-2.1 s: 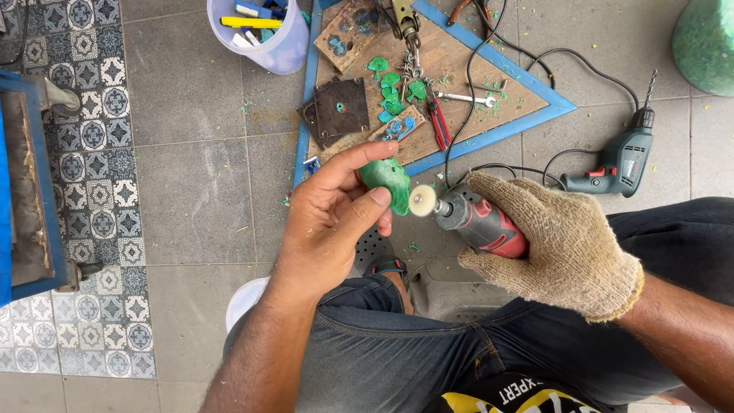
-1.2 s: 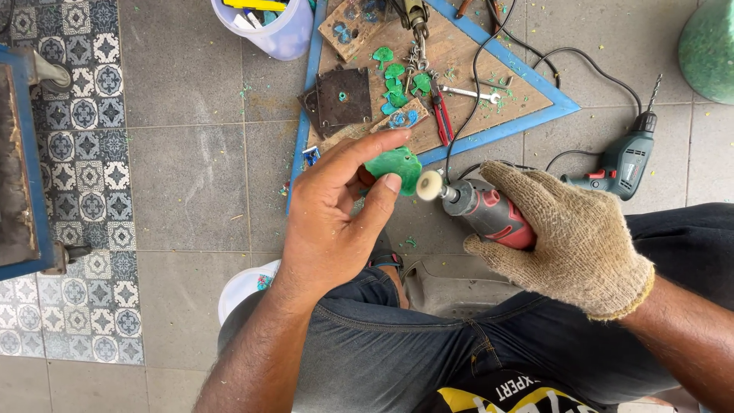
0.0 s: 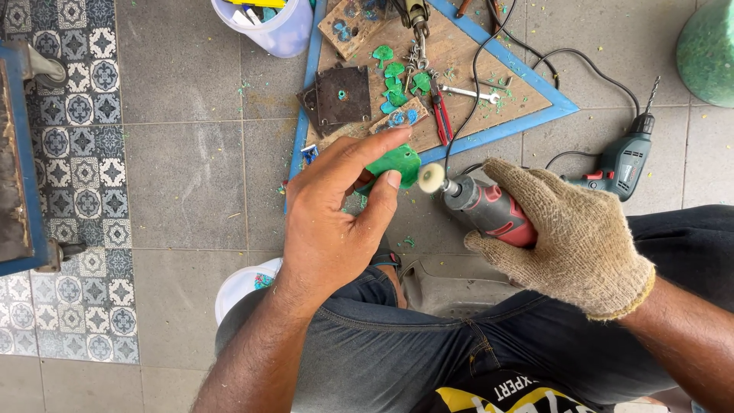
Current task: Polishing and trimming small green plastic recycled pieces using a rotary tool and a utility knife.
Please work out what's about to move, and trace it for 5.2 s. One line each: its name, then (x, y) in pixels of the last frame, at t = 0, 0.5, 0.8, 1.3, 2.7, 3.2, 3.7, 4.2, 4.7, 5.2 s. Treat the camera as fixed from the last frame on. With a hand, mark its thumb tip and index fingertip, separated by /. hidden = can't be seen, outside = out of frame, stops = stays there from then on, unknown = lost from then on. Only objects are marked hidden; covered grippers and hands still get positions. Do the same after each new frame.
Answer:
green tree-shaped plastic piece: (397, 164) (388, 160) (391, 162) (390, 160) (391, 171) (399, 177) stops
left hand: (393, 176)/(404, 130) (391, 178)/(387, 127) (394, 181)/(389, 130) (395, 179)/(389, 131) (400, 183)/(387, 149) (407, 188)/(397, 159) (405, 189)/(397, 164) (406, 185)/(397, 165) (408, 187)/(397, 161) (416, 195)/(401, 160)

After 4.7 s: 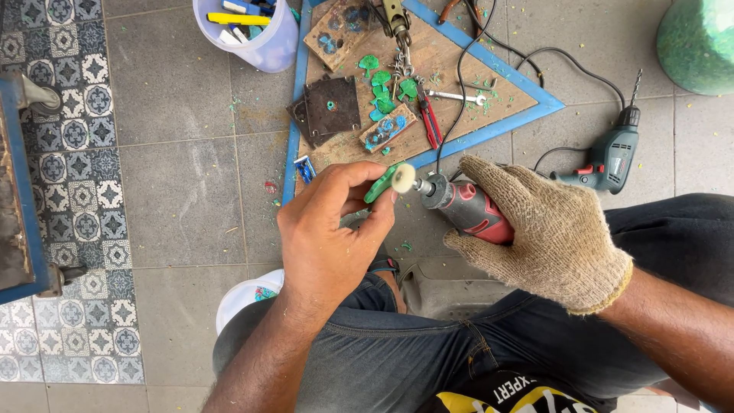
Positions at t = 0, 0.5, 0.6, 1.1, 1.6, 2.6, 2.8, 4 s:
green tree-shaped plastic piece: (382, 182) (385, 186) (386, 186) (383, 180) (378, 181) (313, 192) (334, 189) (385, 184)
red and gray rotary tool: (473, 210) (478, 210) (476, 209) (479, 208) (472, 226) (479, 228) (482, 228) (480, 216)
left hand: (391, 193)/(379, 168) (399, 200)/(383, 167) (399, 199)/(385, 166) (391, 197)/(376, 165) (372, 181)/(370, 160) (297, 177)/(340, 162) (318, 166)/(373, 135) (396, 197)/(401, 161)
right hand: (448, 247)/(467, 164) (454, 242)/(475, 160) (454, 244)/(472, 160) (459, 244)/(477, 161) (460, 264)/(462, 183) (462, 268)/(462, 187) (462, 270)/(463, 187) (452, 257)/(468, 180)

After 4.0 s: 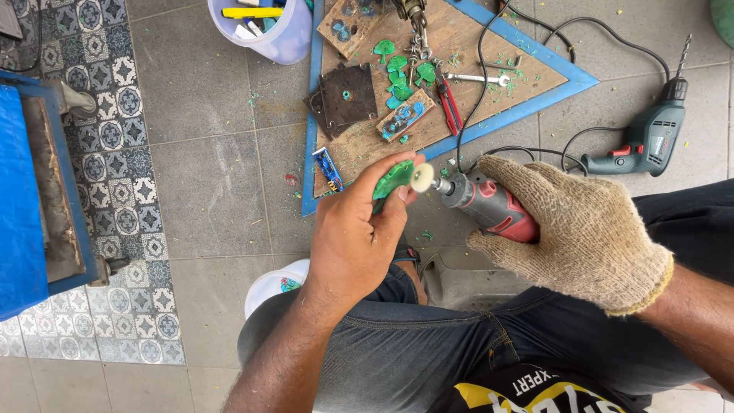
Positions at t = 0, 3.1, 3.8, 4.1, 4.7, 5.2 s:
green tree-shaped plastic piece: (397, 63) (435, 89) (429, 100) (412, 137) (270, 217) (395, 265)
red and gray rotary tool: (495, 208) hidden hidden (659, 260) (550, 210) (462, 193)
left hand: (406, 190)/(410, 154) (440, 90)/(416, 81) (434, 93)/(425, 82) (412, 140)/(405, 119) (289, 259)/(266, 229) (459, 298)/(415, 265)

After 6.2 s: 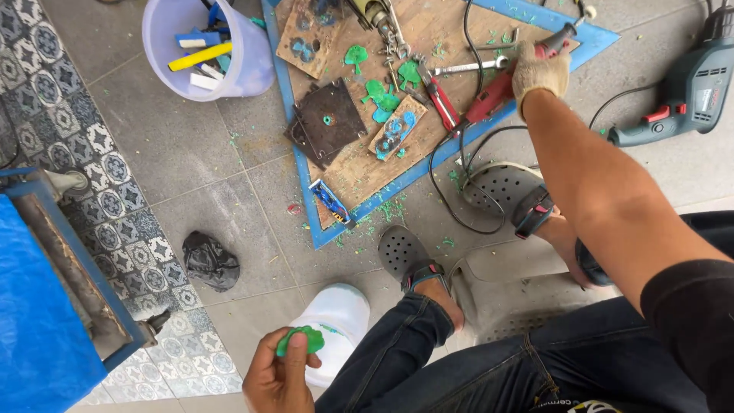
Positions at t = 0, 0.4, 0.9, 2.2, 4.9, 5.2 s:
green tree-shaped plastic piece: (302, 341) (310, 333) (278, 320) outside outside outside
red and gray rotary tool: (510, 80) (499, 72) (461, 80) stops
red utility knife: (440, 101) (440, 101) (350, 110) outside hidden outside
left hand: (297, 337)/(297, 333) (309, 330)/(312, 321) (281, 328)/(276, 309) outside/(188, 405) outside/(219, 402) outside/(199, 403)
right hand: (523, 45)/(552, 51) (456, 77)/(482, 43) (416, 60)/(426, 49) (323, 361)/(305, 342) unknown

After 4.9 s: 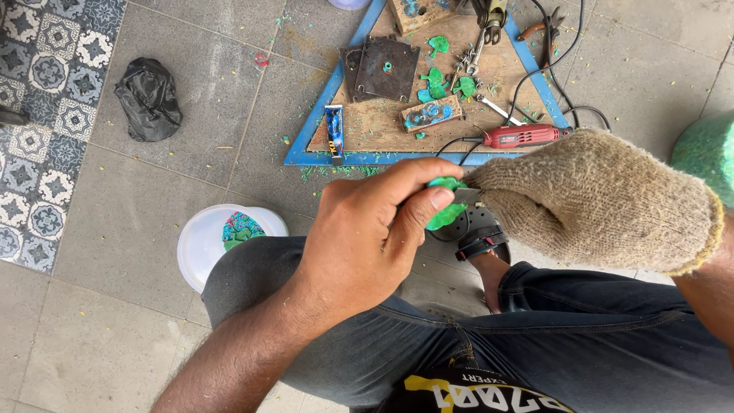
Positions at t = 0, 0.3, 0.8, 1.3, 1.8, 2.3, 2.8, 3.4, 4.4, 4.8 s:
green tree-shaped plastic piece: (445, 203) (455, 185) (462, 188) (465, 188) (464, 187) (474, 189) (473, 190) (462, 184) (446, 194) (443, 195)
red utility knife: hidden (485, 167) (497, 176) (498, 175) (501, 177) (514, 184) (514, 186) (511, 227) (515, 193) (501, 188)
left hand: (447, 194)/(453, 169) (446, 190)/(446, 157) (455, 203)/(436, 169) (461, 207)/(453, 164) (460, 204)/(451, 163) (468, 209)/(464, 166) (469, 210)/(465, 167) (464, 205)/(461, 163) (443, 201)/(440, 172) (442, 204)/(439, 176)

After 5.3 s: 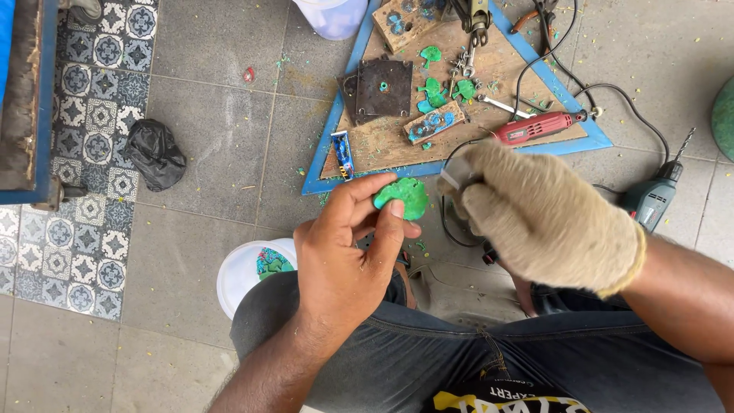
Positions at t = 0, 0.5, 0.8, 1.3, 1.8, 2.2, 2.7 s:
red utility knife: (461, 186) (440, 193) (439, 193) (440, 195) (433, 196) (441, 191) (442, 191)
left hand: (400, 208)/(393, 181) (408, 211)/(396, 181) (412, 212)/(401, 183) (417, 218)/(406, 185) (406, 207)/(400, 183) (401, 205)/(392, 180) (411, 213)/(400, 183)
right hand: (479, 195)/(458, 188) (452, 228)/(447, 192) (455, 231)/(450, 196) (453, 231)/(448, 193) (459, 229)/(436, 176) (463, 224)/(440, 177) (458, 226)/(441, 195)

